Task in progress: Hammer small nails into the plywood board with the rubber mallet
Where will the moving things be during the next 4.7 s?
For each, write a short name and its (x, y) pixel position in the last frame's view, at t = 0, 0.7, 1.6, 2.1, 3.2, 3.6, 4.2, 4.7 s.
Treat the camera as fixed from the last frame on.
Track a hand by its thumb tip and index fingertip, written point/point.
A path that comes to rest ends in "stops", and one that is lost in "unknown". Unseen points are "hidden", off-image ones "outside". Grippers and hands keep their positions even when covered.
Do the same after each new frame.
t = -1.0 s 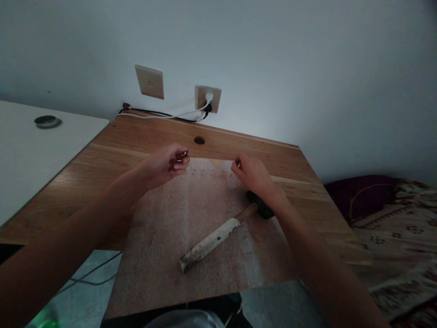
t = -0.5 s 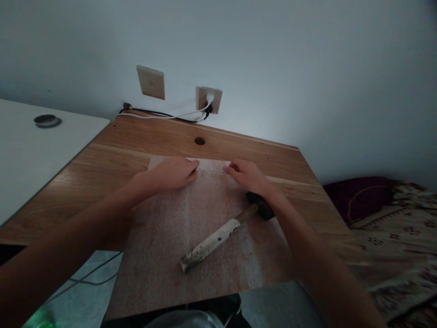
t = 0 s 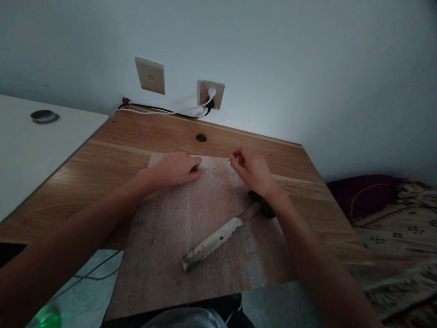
plywood board: (203, 222) (203, 222) (203, 222) (203, 222) (203, 222) (203, 222) (206, 223) (190, 217)
bunch of small nails: hidden hidden (210, 191) (184, 184) (200, 186) (216, 196) (241, 205) (241, 205)
left hand: (199, 171)/(191, 174) (204, 173)/(199, 173) (212, 171)/(218, 180) (189, 161)/(197, 168) (212, 170)/(210, 178) (223, 173)/(230, 182) (141, 230)/(140, 210) (112, 215)/(118, 209)
right hand: (234, 157)/(235, 162) (216, 169)/(219, 170) (236, 126)/(230, 156) (205, 156)/(199, 167) (243, 177)/(241, 175) (282, 203)/(280, 202) (287, 238)/(285, 231) (271, 243)/(271, 233)

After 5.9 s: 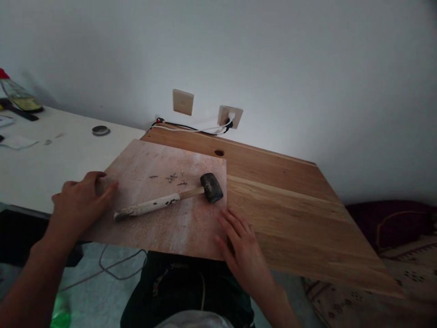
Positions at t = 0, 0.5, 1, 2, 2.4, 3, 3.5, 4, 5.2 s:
plywood board: (164, 194) (213, 216) (240, 235) stops
black rubber mallet with white handle: (173, 199) (173, 199) (173, 199) (334, 271) (327, 257) (326, 258) (330, 251) (330, 249) (305, 232)
left hand: (118, 178)/(103, 178) (171, 219)/(174, 220) (198, 218)/(208, 199) (219, 172)/(240, 177) (245, 199)/(245, 202) (256, 208)/(259, 214) (274, 191)/(279, 193) (273, 193)/(277, 194) (269, 194)/(281, 185)
right hand: (219, 237)/(215, 219) (274, 250)/(272, 233) (306, 262)/(302, 246) (312, 250)/(310, 245) (300, 238)/(304, 225) (295, 226)/(297, 232) (299, 214)/(302, 223) (298, 212)/(300, 219) (295, 206)/(287, 205)

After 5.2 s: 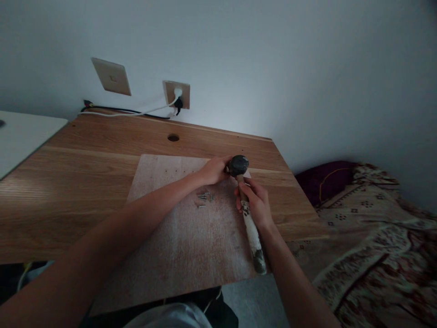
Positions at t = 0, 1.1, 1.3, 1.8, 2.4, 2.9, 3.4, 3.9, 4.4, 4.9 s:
black rubber mallet with white handle: (246, 206) (248, 206) (248, 206) (248, 208) (248, 207) (248, 206) (250, 204) (243, 197) (240, 206) (240, 207)
left hand: (227, 174)/(237, 164) (227, 174)/(237, 164) (227, 174)/(237, 164) (220, 174)/(231, 168) (213, 200)/(211, 207) (221, 171)/(227, 169) (219, 172)/(224, 173) (219, 173)/(227, 166) (217, 172)/(229, 160) (216, 173)/(228, 164)

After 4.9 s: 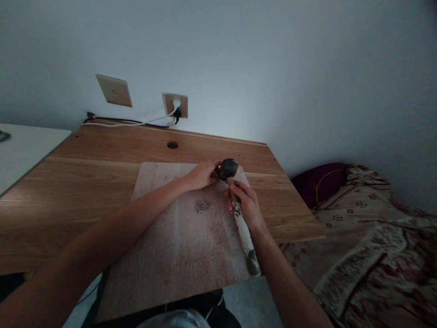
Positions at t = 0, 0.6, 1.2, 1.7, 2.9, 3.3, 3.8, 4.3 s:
black rubber mallet with white handle: (238, 210) (239, 209) (238, 208) (233, 210) (239, 207) (238, 207) (238, 207) (227, 207)
left hand: (214, 179)/(225, 169) (202, 204)/(202, 204) (207, 177)/(211, 177) (208, 179)/(215, 168) (209, 205)/(214, 207) (201, 177)/(203, 176) (198, 178)/(201, 178) (202, 180)/(206, 172)
right hand: (229, 185)/(228, 188) (232, 185)/(229, 189) (230, 184)/(229, 188) (225, 186)/(220, 186) (234, 183)/(232, 187) (233, 184)/(230, 186) (231, 184)/(229, 188) (214, 179)/(212, 184)

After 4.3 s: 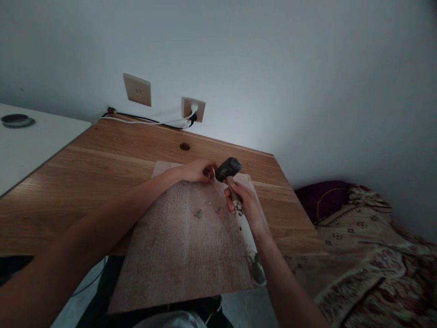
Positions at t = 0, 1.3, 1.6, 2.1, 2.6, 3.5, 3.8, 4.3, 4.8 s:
black rubber mallet with white handle: (240, 213) (233, 217) (244, 211) (245, 211) (243, 211) (230, 215) stops
small nail: hidden hidden hidden hidden (212, 168) (206, 177) hidden hidden hidden
left hand: (213, 183)/(217, 176) (209, 184)/(220, 174) (211, 199)/(217, 196) (215, 208)/(216, 210) (205, 173)/(212, 175) (202, 181)/(208, 178) (203, 181)/(212, 173) stops
right hand: (230, 184)/(225, 189) (225, 190)/(223, 194) (240, 185)/(234, 186) (243, 184)/(236, 183) (239, 186)/(233, 183) (223, 191)/(217, 189) (220, 191)/(213, 190) stops

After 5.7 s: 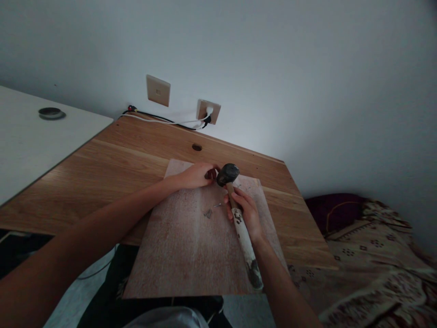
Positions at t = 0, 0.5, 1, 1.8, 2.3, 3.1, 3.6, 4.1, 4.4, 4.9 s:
black rubber mallet with white handle: (238, 218) (238, 218) (237, 219) (242, 215) (241, 215) (241, 215) (241, 220) (233, 210) (230, 213) (226, 215)
left hand: (211, 180)/(220, 175) (210, 180)/(220, 175) (210, 180)/(220, 175) (217, 204)/(217, 203) (204, 173)/(209, 171) (206, 178)/(209, 180) (205, 180)/(209, 181) (203, 181)/(210, 176) (202, 180)/(209, 176) (202, 180)/(212, 171)
right hand: (230, 193)/(225, 194) (231, 193)/(225, 194) (229, 193)/(224, 194) (239, 189)/(235, 194) (237, 190)/(235, 193) (236, 191)/(234, 192) (234, 190)/(235, 194) (222, 177)/(223, 183) (221, 181)/(220, 185) (216, 183)/(217, 186)

